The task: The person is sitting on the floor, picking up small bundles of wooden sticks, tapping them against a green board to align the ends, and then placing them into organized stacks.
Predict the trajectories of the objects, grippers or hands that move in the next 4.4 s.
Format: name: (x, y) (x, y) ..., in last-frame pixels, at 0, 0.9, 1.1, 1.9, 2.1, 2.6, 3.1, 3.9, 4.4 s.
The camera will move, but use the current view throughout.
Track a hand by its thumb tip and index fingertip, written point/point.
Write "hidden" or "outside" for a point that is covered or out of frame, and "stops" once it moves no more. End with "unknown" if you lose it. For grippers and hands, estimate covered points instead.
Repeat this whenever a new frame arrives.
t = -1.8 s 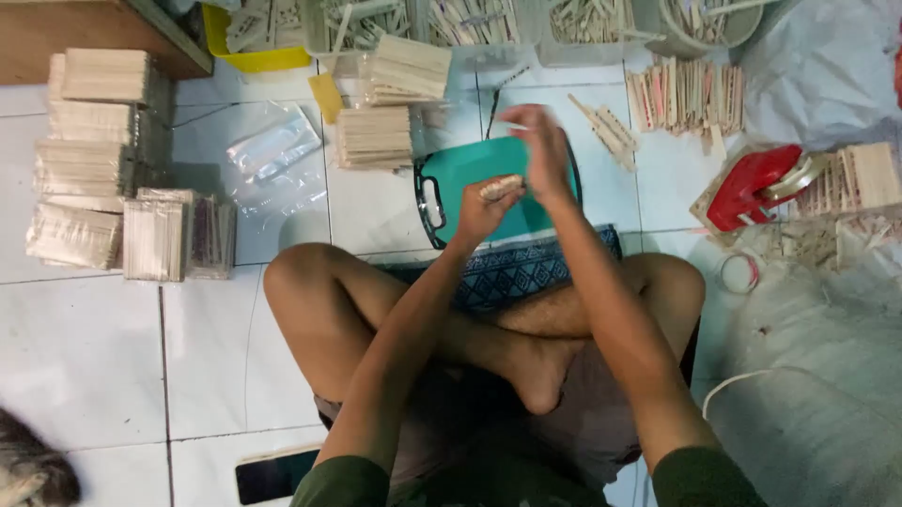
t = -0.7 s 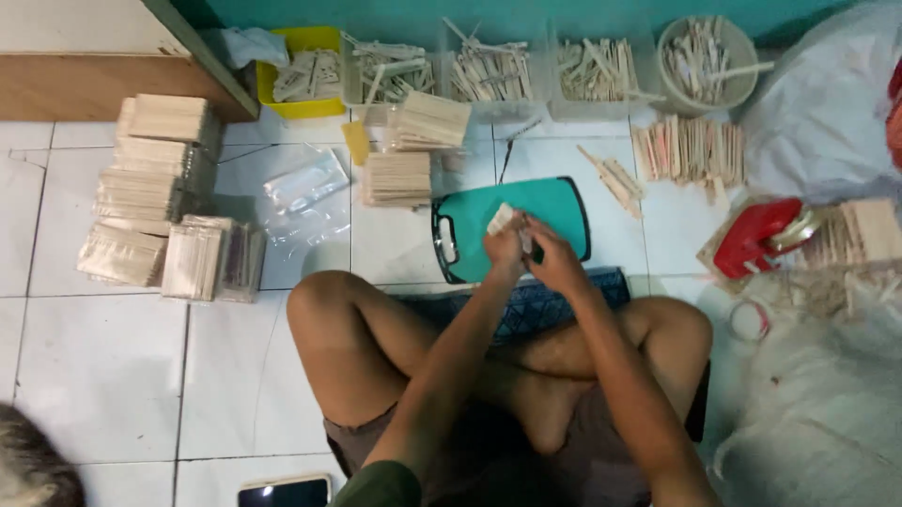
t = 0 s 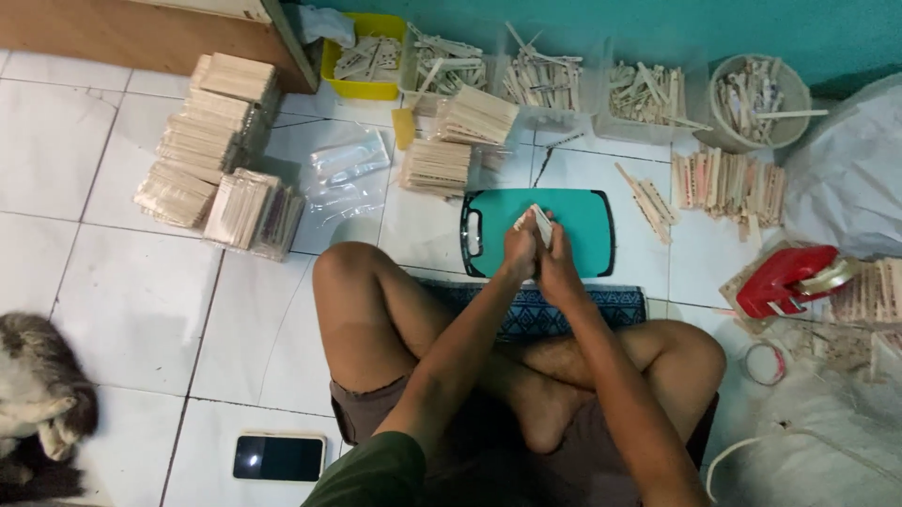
bundle of pale wooden sticks: (534, 224) (553, 234) (549, 242) (531, 235) (529, 238) (527, 239) (528, 240) (524, 243) (521, 244)
small clear plastic bag: hidden hidden hidden hidden (471, 248) (490, 246) stops
left hand: (526, 210)/(540, 211) (566, 237)/(552, 204) (560, 243)/(557, 203) (456, 235)/(454, 233) (469, 234)/(476, 235) (491, 235)/(489, 235) (495, 236)/(486, 236) (497, 233)/(491, 230) (500, 236)/(501, 236)
right hand: (536, 254)/(546, 222) (525, 260)/(533, 230) (528, 253)/(526, 233) (524, 249)/(528, 230) (521, 251)/(529, 233) (523, 251)/(535, 242) (523, 252)/(540, 248) (518, 258)/(537, 254) (516, 258)/(533, 255)

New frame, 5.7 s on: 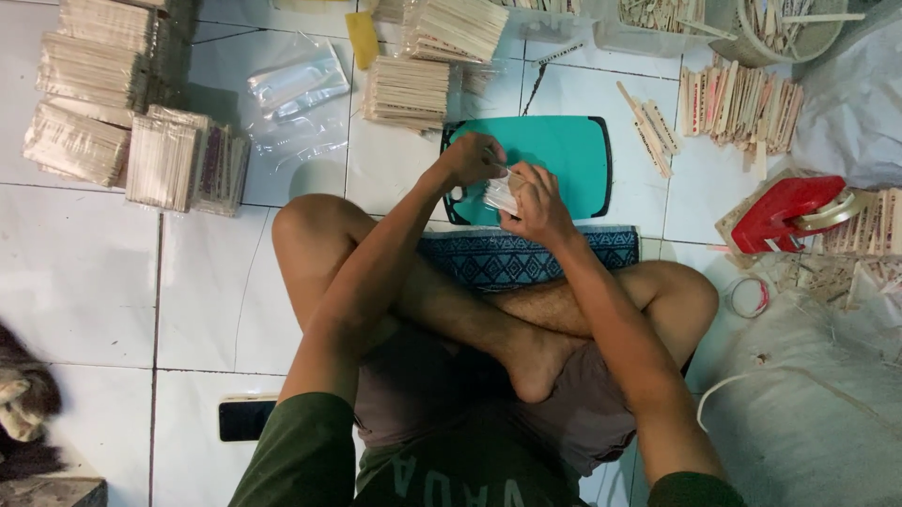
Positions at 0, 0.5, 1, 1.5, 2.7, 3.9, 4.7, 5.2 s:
bundle of pale wooden sticks: (503, 193) (501, 193) (498, 187) (499, 174) (510, 170) (510, 157) (514, 164) (519, 175)
small clear plastic bag: (492, 189) (487, 187) (490, 186) (503, 175) (517, 172) (518, 158) (521, 165) (525, 176)
left hand: (504, 174)/(505, 161) (489, 175)/(496, 147) (485, 207)/(499, 161) (491, 195)/(498, 152) (522, 221)/(527, 152) (534, 200)/(523, 135) (532, 210)/(537, 148) (528, 200)/(538, 153)
right hand: (500, 203)/(518, 200) (500, 214)/(518, 181) (489, 213)/(505, 167) (528, 183)/(538, 170) (546, 163)/(558, 147) (543, 167)/(560, 154) (558, 149)/(567, 138) (554, 163)/(570, 147)

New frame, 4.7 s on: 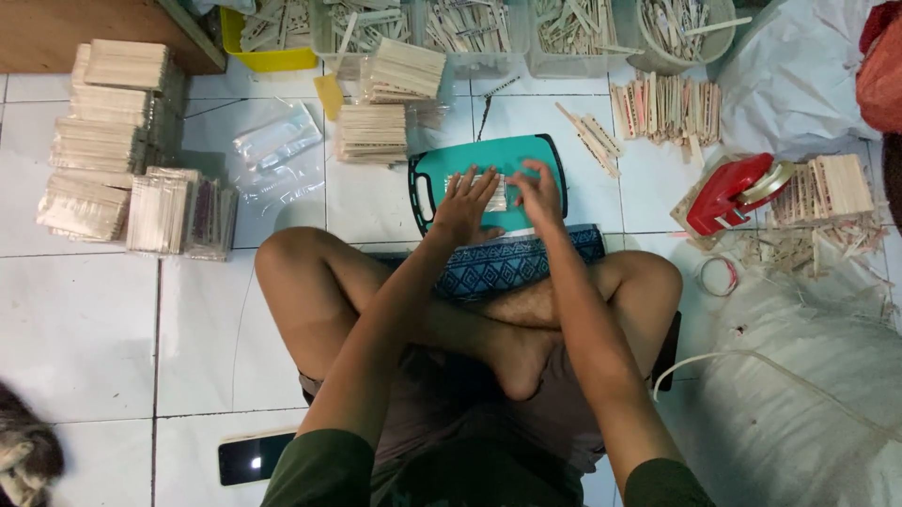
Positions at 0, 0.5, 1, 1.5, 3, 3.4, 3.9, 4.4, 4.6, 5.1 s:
bundle of pale wooden sticks: (479, 192) (486, 201) (455, 178) (371, 126) (377, 131) stops
small clear plastic bag: (485, 192) (491, 200) (458, 175) (377, 125) stops
bunch of printed wooden sticks: (592, 138) (592, 138) (592, 138) (592, 138) (625, 107) (574, 143) (566, 149) (558, 160) (557, 151) (688, 101)
left hand: (501, 231)/(497, 175) (497, 222)/(498, 179) (453, 161)/(467, 148) (391, 142)/(397, 116) (380, 124)/(353, 85) (377, 126)/(345, 87) (378, 124)/(346, 84) (380, 120)/(349, 81) (384, 119)/(353, 78) (392, 116)/(365, 74)
right hand: (515, 173)/(522, 163) (514, 186)/(526, 171) (543, 171)/(540, 170) (537, 174)/(535, 170) (604, 118)/(608, 128) (558, 140)/(555, 158) (561, 144)/(560, 144) (544, 149)/(541, 162) (533, 148)/(536, 162) (644, 110)/(692, 107)

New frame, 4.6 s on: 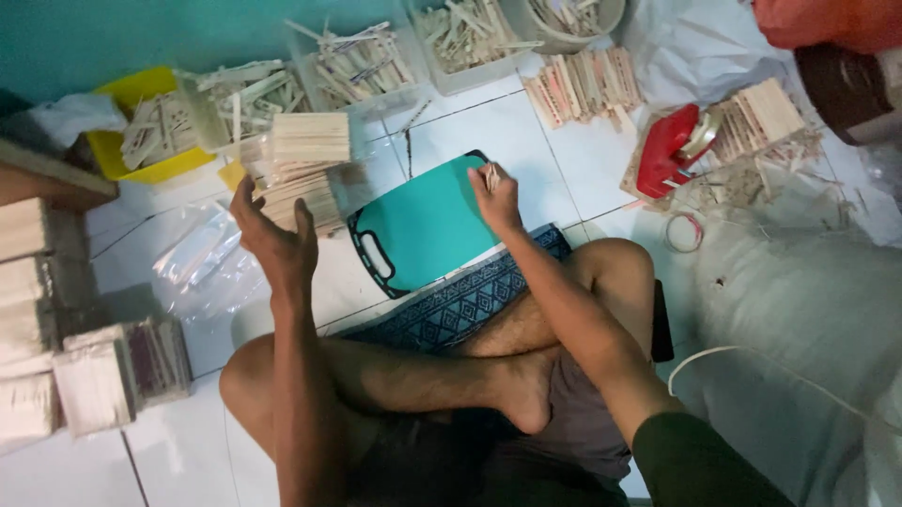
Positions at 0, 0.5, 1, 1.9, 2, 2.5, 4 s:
bunch of printed wooden sticks: (492, 177) (603, 80) (602, 62) (437, 216) (436, 217) hidden (449, 227)
left hand: (300, 202)/(248, 175) (306, 199)/(259, 170) (307, 196)/(257, 165) (452, 231)/(436, 186) (460, 232)/(438, 184) (464, 227)/(438, 211) (368, 224)/(393, 222)
right hand: (467, 172)/(475, 184) (563, 91)/(607, 74) (590, 88)/(605, 77) (418, 234)/(419, 203) (415, 236)/(415, 206) (409, 251)/(407, 222) (431, 235)/(438, 223)

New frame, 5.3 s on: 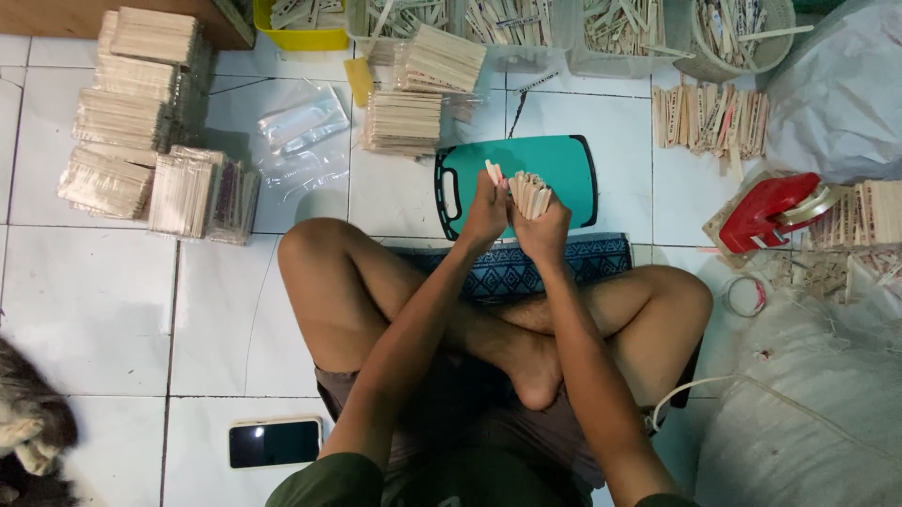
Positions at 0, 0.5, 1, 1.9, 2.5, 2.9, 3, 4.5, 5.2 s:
bunch of printed wooden sticks: (530, 194) (542, 190) (539, 185) (539, 190) (531, 193) (545, 199) (542, 189) (540, 190) (550, 191)
left hand: (500, 179)/(504, 186) (502, 178)/(511, 183) (501, 174)/(517, 176) (520, 171)/(506, 168) (503, 175)/(510, 176) (506, 182)/(509, 185) (512, 184)/(511, 187) (512, 180)/(511, 162) (515, 176)/(526, 162)
right hand: (512, 197)/(521, 192) (531, 197)/(535, 183) (515, 192)/(533, 179) (522, 196)/(531, 190) (515, 197)/(525, 196) (530, 199)/(533, 192) (523, 196)/(533, 191) (525, 195)/(528, 185) (525, 197)/(542, 177)

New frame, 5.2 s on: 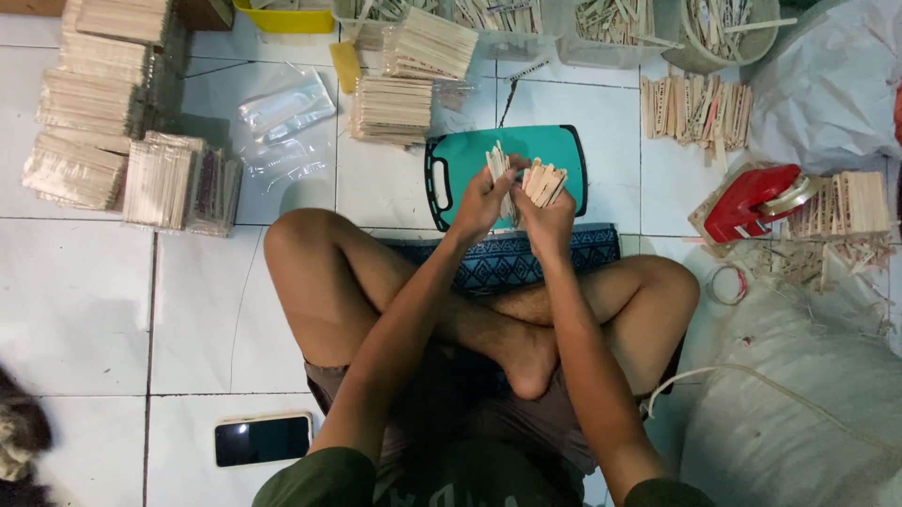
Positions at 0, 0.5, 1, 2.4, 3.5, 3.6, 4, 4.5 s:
bunch of printed wooden sticks: (543, 184) (552, 187) (540, 175) (523, 186) (557, 173) (558, 167) (539, 170) (522, 187)
left hand: (509, 170)/(520, 155) (498, 176)/(508, 172) (507, 176)/(517, 166) (497, 168)/(497, 161) (502, 167)/(515, 165) (499, 166)/(510, 166) (504, 167)/(511, 158) (503, 167)/(496, 162)
right hand: (518, 190)/(535, 170) (536, 189)/(534, 175) (524, 188)/(538, 170) (513, 187)/(516, 203) (535, 165)/(563, 159) (539, 168)/(571, 159) (523, 180)/(526, 176) (507, 177)/(511, 185)

